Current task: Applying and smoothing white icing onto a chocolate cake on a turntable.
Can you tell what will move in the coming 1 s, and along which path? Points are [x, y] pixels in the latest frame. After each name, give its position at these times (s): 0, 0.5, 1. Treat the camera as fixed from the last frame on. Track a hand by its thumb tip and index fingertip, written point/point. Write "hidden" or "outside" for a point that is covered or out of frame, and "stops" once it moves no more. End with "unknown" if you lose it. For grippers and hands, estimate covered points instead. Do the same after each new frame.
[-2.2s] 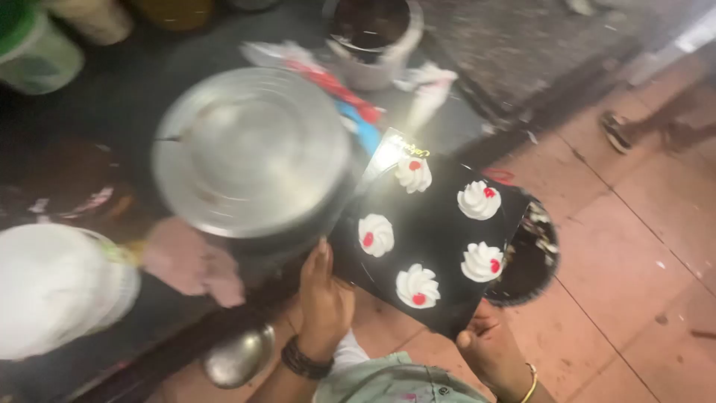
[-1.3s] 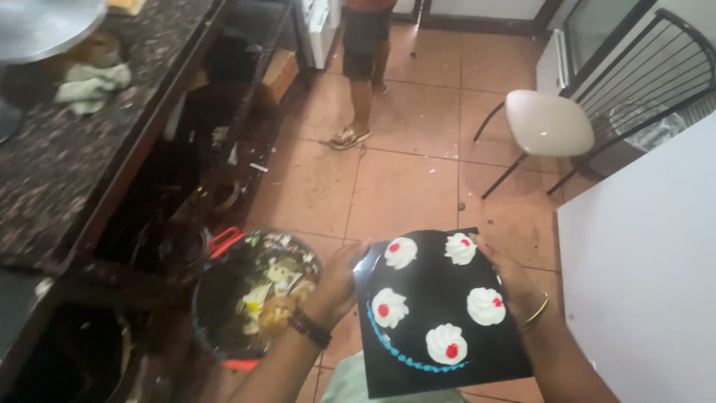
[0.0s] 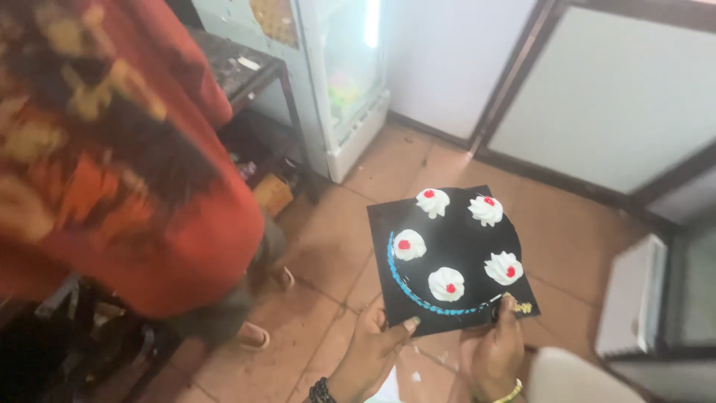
decorated dark chocolate cake on black board: [453, 253] [363, 211] [237, 225]
left hand: [414, 322]/[416, 290] [334, 284]/[334, 248] [245, 303]/[214, 272]
right hand: [513, 301]/[497, 273] [476, 230]/[444, 222] [347, 78]/[364, 52]

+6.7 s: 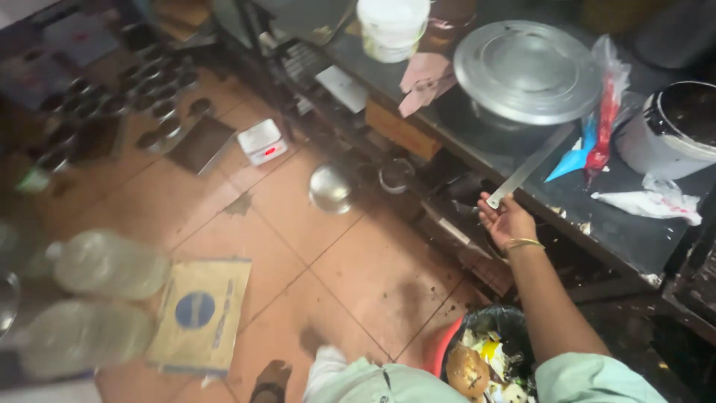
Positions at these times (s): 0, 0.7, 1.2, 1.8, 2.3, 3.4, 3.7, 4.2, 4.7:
long metal palette knife: [530, 167] [472, 253] [435, 179] [373, 55] [359, 64] [363, 40] [365, 38] [374, 32] [436, 141]
white plastic icing tub: [393, 25] [393, 25] [309, 42] [282, 43] [295, 14] stops
round chocolate layer cake: hidden outside outside outside outside outside outside outside [448, 44]
left hand: [315, 401]/[316, 396] [282, 67]/[279, 68] [269, 75]/[269, 66] [248, 77]/[248, 79] outside/[290, 7] outside outside outside [415, 37]/[426, 46]
right hand: [509, 192]/[496, 192] [440, 303]/[445, 288] unknown

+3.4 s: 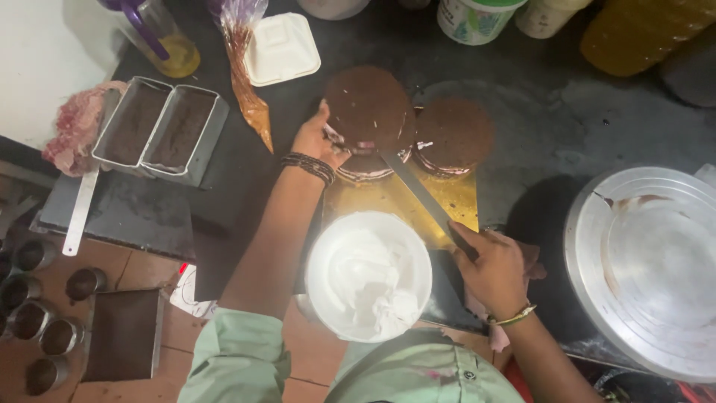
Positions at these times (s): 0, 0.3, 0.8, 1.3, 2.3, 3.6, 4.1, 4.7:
long metal palette knife: [431, 206] [423, 189] [465, 219] [635, 378] [674, 385] outside [592, 306] [425, 246]
round chocolate layer cake: [368, 110] [367, 108] [421, 109] [640, 253] [657, 258] [641, 239] [632, 251] [632, 251]
pink wiping cloth: [509, 274] [509, 274] [509, 274] [509, 274] [509, 274] [509, 274] [456, 249] [460, 277]
left hand: [324, 104]/[342, 108] [343, 109]/[349, 107] [375, 127]/[388, 117] [569, 252]/[570, 238] [706, 277]/[709, 226] [704, 282]/[715, 236] [462, 286]/[459, 254] [465, 285]/[444, 254]
right hand: [452, 250]/[452, 222] [436, 223]/[436, 194] [474, 262]/[483, 239] outside outside/[686, 401] outside outside/[585, 399] [481, 343]/[459, 317]

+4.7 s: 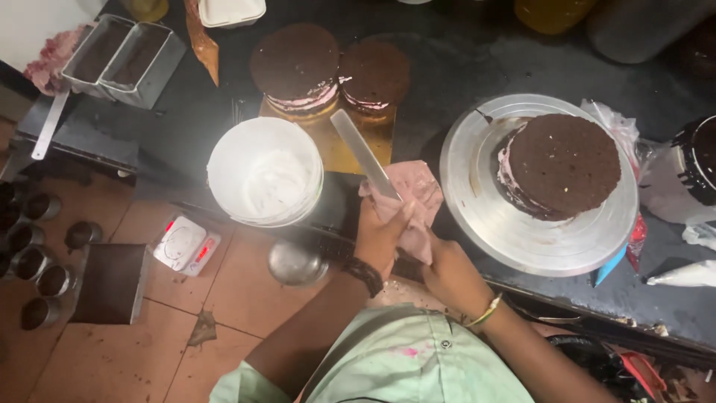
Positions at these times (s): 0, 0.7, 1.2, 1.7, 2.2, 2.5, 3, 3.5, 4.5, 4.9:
long metal palette knife: [375, 174] [497, 251] [558, 252] [442, 243] [404, 278] [423, 269] [602, 213] [435, 228] [416, 234] [405, 270]
white plastic icing tub: [265, 172] [265, 172] [265, 172] [271, 188] [351, 212] [353, 194] [354, 185] [371, 201] [376, 213] [370, 197]
pink wiping cloth: [407, 201] [419, 115] [430, 132] stops
left hand: [411, 209]/[396, 184] [409, 137]/[411, 114] [391, 204]/[390, 180] [224, 199]/[226, 202] [347, 241]/[330, 224] [326, 209]/[316, 206] [311, 200]/[311, 195] [346, 230]/[332, 213] [350, 257]/[332, 238] [353, 245]/[338, 225]
right hand: [424, 260]/[404, 237] [525, 348]/[523, 297] [531, 332]/[525, 306] [478, 298]/[467, 285] [428, 300]/[414, 275] [450, 302]/[431, 278] [632, 295]/[630, 257] [485, 290]/[460, 246] [475, 275]/[435, 236] [426, 295]/[412, 263]

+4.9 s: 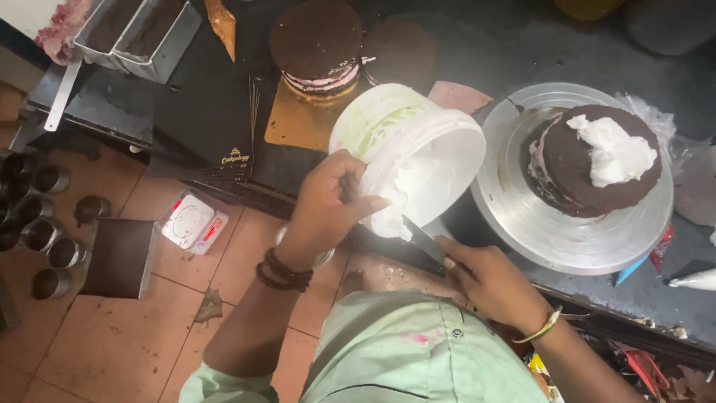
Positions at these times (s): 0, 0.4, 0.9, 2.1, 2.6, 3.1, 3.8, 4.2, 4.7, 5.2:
long metal palette knife: [427, 242] [602, 250] [652, 217] [687, 212] [645, 235] [651, 223] [666, 221] [653, 236] [633, 229] [679, 230]
white plastic icing tub: [408, 160] [370, 117] [381, 135] stops
round chocolate layer cake: [596, 160] [596, 160] [596, 160] [619, 157] [615, 168] [610, 169] [618, 166] [622, 172] stops
round metal cake turntable: [572, 178] [572, 178] [572, 178] [583, 178] [584, 186] [578, 184] [583, 180] [584, 187] stops
left hand: [385, 208]/[372, 187] [326, 174]/[330, 167] [446, 228]/[452, 215] [504, 249]/[505, 248] [494, 221]/[495, 214] [499, 246]/[502, 241] [499, 233]/[498, 227] [498, 233]/[499, 230] [494, 225]/[494, 217] [501, 244]/[505, 240]
right hand: [448, 268]/[436, 235] [603, 288]/[595, 258] [664, 280]/[663, 240] [673, 281]/[675, 240] [651, 292]/[652, 251] [670, 279]/[677, 239] [671, 286]/[678, 249] [657, 294]/[664, 258] [642, 297]/[652, 259] [667, 298]/[672, 260]

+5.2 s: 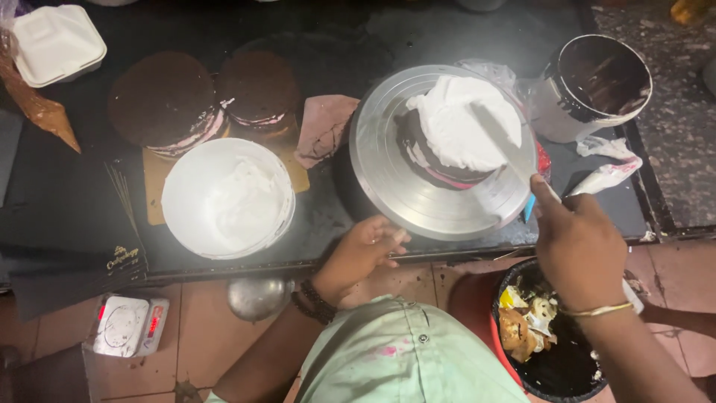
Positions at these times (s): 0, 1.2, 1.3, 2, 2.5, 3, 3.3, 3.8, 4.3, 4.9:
long metal palette knife: [520, 163] [495, 179] [519, 166] [505, 176] [499, 179] [505, 177] [498, 177] [494, 179] [501, 179] [513, 172]
left hand: [399, 236]/[404, 229] [396, 243]/[399, 229] [385, 232]/[385, 215] [394, 234]/[396, 225] [388, 227]/[388, 217] [395, 239]/[397, 230] [382, 223]/[382, 210] [398, 243]/[400, 238] [386, 228]/[385, 208] [398, 241]/[401, 231]

